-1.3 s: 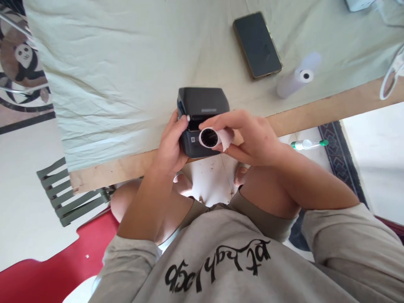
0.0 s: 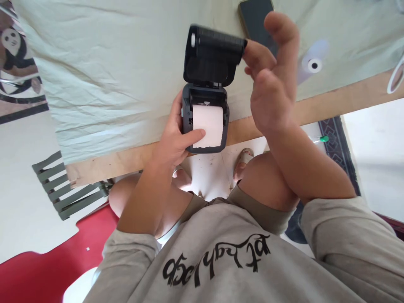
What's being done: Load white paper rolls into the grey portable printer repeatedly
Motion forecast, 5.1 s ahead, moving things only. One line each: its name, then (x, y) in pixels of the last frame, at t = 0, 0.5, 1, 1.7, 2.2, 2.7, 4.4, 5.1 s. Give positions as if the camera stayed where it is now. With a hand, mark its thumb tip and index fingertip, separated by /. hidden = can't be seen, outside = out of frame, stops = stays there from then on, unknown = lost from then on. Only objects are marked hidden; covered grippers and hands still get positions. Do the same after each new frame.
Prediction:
thin white paper roll with wide black core: (208, 125) (208, 141) (207, 140) (207, 123) (208, 127) (225, 126) (247, 79) (247, 79)
thick white paper roll with narrow core: (307, 70) (307, 70) (307, 70) (307, 70) (307, 70) (307, 70) (306, 60) (294, 75)
left hand: (209, 129)/(193, 92) (202, 121)/(192, 97) (181, 102)/(196, 102) (186, 105)/(197, 97) (196, 114)/(204, 98) (188, 110)/(200, 104) (185, 108)/(199, 100) (189, 107)/(199, 101)
right hand: (258, 75)/(267, 31) (209, 125)/(204, 87) (211, 121)/(206, 86) (232, 96)/(225, 99) (220, 113)/(213, 118) (237, 126)/(231, 104) (309, 66)/(320, 35) (307, 58)/(294, 59)

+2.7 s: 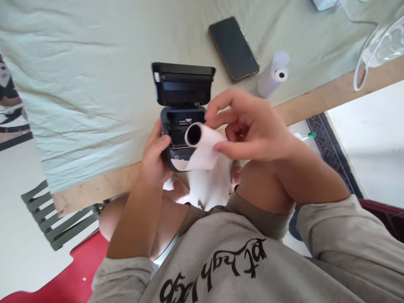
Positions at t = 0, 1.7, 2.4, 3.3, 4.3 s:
thin white paper roll with wide black core: (203, 141) (220, 95) stops
thick white paper roll with narrow core: (272, 81) (275, 70) (267, 84) hidden (194, 141)
left hand: (166, 130)/(179, 122) (163, 128)/(178, 119) (167, 127)/(177, 120) (175, 129)/(179, 118) (193, 148)/(175, 110)
right hand: (213, 142)/(205, 121) (278, 75)/(284, 48) (275, 69)/(265, 70) unknown

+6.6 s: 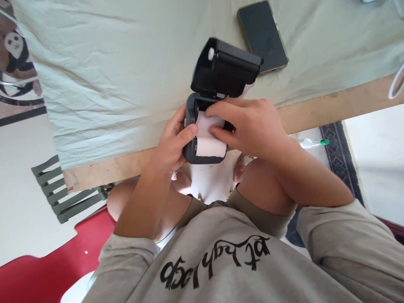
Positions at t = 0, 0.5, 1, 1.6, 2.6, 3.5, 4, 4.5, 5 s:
thin white paper roll with wide black core: (249, 87) (249, 87) (249, 87) (249, 87) hidden (242, 88) (251, 97) (286, 78) (203, 116)
thick white paper roll with narrow core: (210, 131) (260, 96) (308, 72) (298, 73) stops
left hand: (197, 120)/(204, 106) (193, 115)/(198, 99) (191, 116)/(197, 99) (180, 111)/(191, 99) (187, 110)/(195, 100) (188, 106)/(196, 102) (193, 103)/(198, 98) (193, 105)/(198, 98) (186, 112)/(190, 99)
right hand: (214, 124)/(210, 117) (260, 109)/(274, 76) (273, 88)/(271, 68) (240, 97)/(239, 66) unknown

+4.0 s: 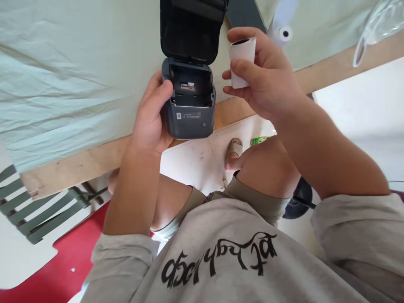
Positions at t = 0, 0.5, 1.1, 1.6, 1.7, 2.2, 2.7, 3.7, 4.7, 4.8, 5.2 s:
grey portable printer: (190, 91) (191, 90) (185, 95) (186, 96) (186, 93) (186, 106) (186, 106) (184, 93) (184, 98) stops
thin white paper roll with wide black core: (242, 62) outside (183, 87) (191, 113) (190, 115) (193, 129) (192, 125) (189, 103) (245, 34) (259, 25) (237, 62)
left hand: (170, 73)/(178, 70) (169, 75)/(177, 68) (160, 83)/(168, 70) (190, 133)/(168, 73) (189, 132)/(168, 75) (175, 99)/(177, 82) (146, 81)/(173, 85) (163, 91)/(174, 78) (156, 90)/(170, 79) stops
right hand: (228, 62)/(230, 40) (283, 13)/outside (204, 90)/(196, 98) (228, 64)/outside (245, 53)/outside (191, 100)/(180, 65) (188, 99)/(179, 69) (206, 52)/(206, 66) (246, 45)/(235, 19) (242, 39)/(245, 32) (224, 85)/(231, 54)

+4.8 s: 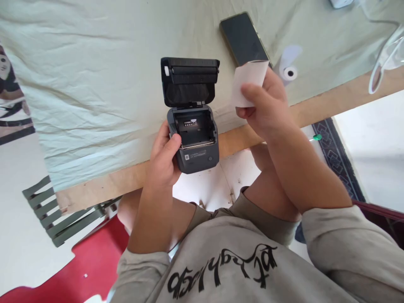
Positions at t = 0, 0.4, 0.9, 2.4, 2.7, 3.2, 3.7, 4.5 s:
grey portable printer: (193, 131) (195, 131) (196, 131) (197, 130) (194, 133) (190, 135) (195, 135) (197, 143)
thin white paper roll with wide black core: (250, 83) (236, 97) stops
thick white paper roll with narrow core: (286, 74) (286, 74) (280, 78) hidden (201, 125) (191, 146) (200, 147) (200, 167)
left hand: (174, 130)/(183, 118) (172, 130)/(184, 116) (173, 129)/(185, 117) (174, 129)/(188, 119) (178, 130)/(187, 121) (175, 134)/(184, 121) (202, 161)/(180, 114) (192, 147)/(186, 123)
right hand: (238, 89)/(241, 82) (226, 113)/(230, 90) (273, 91)/(281, 60) unknown

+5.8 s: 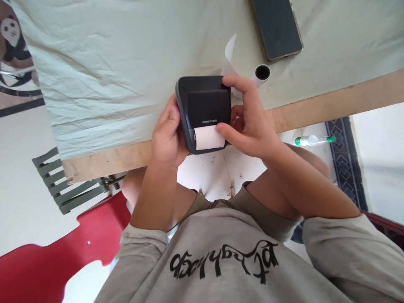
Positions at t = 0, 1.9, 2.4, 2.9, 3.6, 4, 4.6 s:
grey portable printer: (205, 116) (212, 111) (212, 110) (208, 112) (211, 111) stops
thin white paper roll with wide black core: (259, 77) (259, 77) (259, 77) (264, 76) (261, 89) (261, 84) (284, 68)
thick white paper roll with narrow core: (209, 137) hidden (316, 63) (316, 63) (316, 63) (316, 63) hidden
left hand: (174, 97)/(193, 97) (189, 102)/(204, 102) (186, 104)/(207, 99) (191, 107)/(202, 99) (193, 102)/(204, 101) stops

